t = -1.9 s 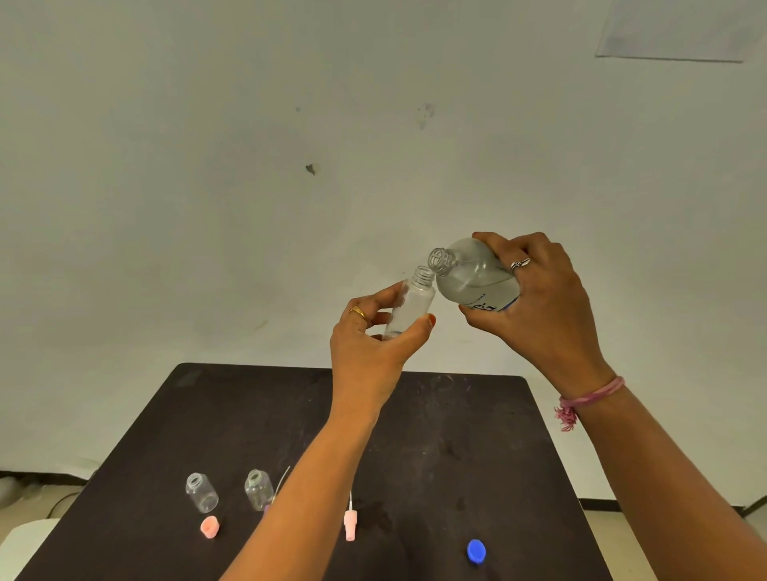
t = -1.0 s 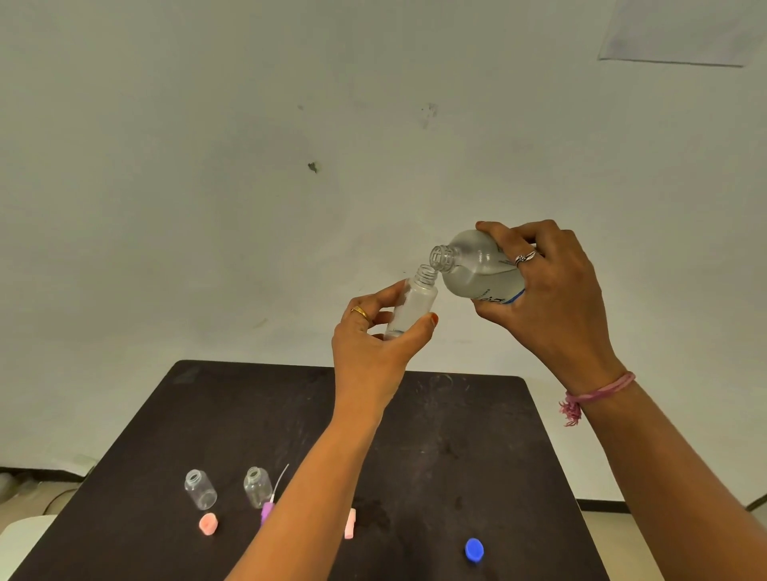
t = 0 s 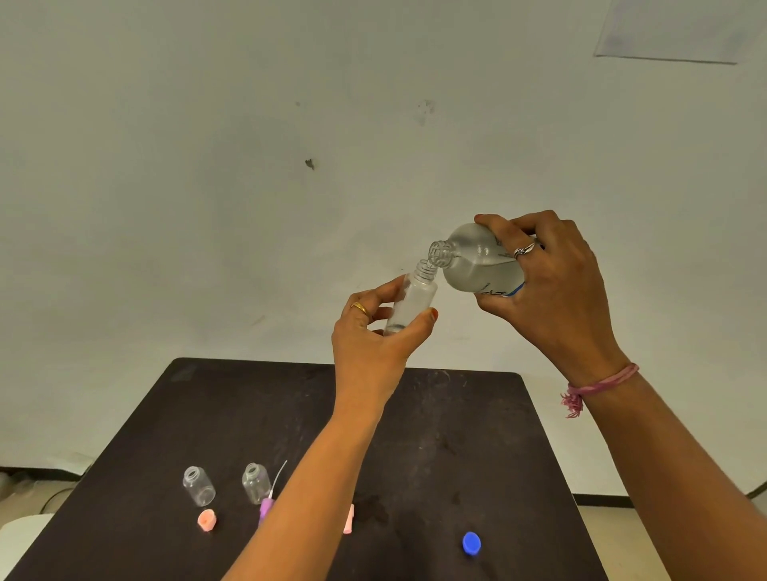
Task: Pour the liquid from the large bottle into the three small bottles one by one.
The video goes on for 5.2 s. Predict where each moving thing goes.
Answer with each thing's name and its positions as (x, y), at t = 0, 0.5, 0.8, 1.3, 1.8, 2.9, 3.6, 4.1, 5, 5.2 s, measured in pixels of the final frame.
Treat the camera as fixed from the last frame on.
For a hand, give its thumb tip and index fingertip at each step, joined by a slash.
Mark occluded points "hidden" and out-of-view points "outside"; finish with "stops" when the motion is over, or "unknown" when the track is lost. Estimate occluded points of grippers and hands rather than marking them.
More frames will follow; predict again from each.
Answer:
right hand: (479, 290)/(489, 216) (479, 291)/(489, 217) (481, 288)/(489, 216) (470, 289)/(485, 219) (454, 302)/(477, 234) (485, 289)/(492, 220) stops

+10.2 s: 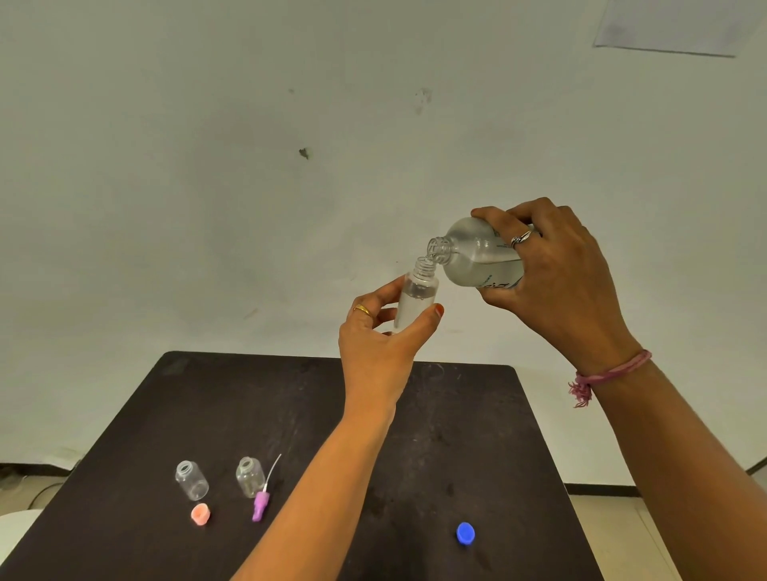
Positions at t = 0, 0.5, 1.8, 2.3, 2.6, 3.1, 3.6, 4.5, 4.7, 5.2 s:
large clear bottle with blue label: (483, 253) (483, 253) (480, 253) (480, 255) (473, 261) (461, 283) (441, 337) (376, 414) (371, 424) (372, 435)
small plain clear bottle: (417, 295) (417, 295) (412, 297) (412, 297) (410, 297) (406, 305) (383, 345) (309, 450) (307, 464) (311, 477)
left hand: (437, 297)/(405, 270) (438, 297)/(408, 274) (436, 297)/(400, 274) (436, 300)/(401, 274) (434, 299)/(399, 272) (426, 306)/(391, 280) (402, 350)/(374, 325) (321, 461)/(308, 434) (316, 476)/(306, 449) (317, 484)/(309, 461)
right hand: (485, 285)/(488, 212) (484, 284)/(487, 210) (481, 284)/(483, 208) (479, 285)/(483, 213) (466, 296)/(478, 222) (439, 317)/(464, 247) (414, 350)/(438, 298) (351, 421)/(382, 381) (347, 430)/(379, 391) (350, 446)/(379, 407)

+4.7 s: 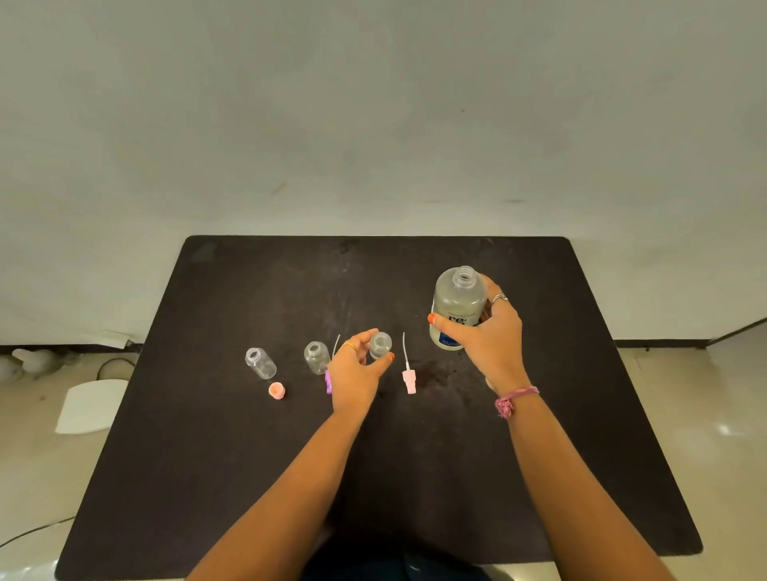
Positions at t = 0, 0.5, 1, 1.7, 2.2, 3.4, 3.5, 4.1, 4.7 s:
large clear bottle with blue label: (458, 309) (454, 319) (451, 320) (440, 321) (439, 322) (552, 199) (574, 167) (677, 25) outside
small bottle with purple flowers: (318, 357) (318, 357) (318, 357) (318, 357) (319, 354) (449, 194) (474, 170) (580, 89) (603, 84)
left hand: (391, 357)/(375, 333) (387, 362)/(373, 341) (385, 365)/(370, 341) (322, 354)/(301, 321) (323, 363)/(311, 336) (471, 201)/(433, 155) (496, 184)/(458, 130) (609, 111)/(564, 32) (627, 110)/(599, 21)
right hand: (432, 316)/(465, 275) (430, 330)/(460, 290) (428, 331)/(457, 293) (418, 329)/(447, 292) (416, 328)/(448, 291) (511, 218)/(554, 135) (532, 196)/(577, 97) (624, 103)/outside (667, 77)/outside

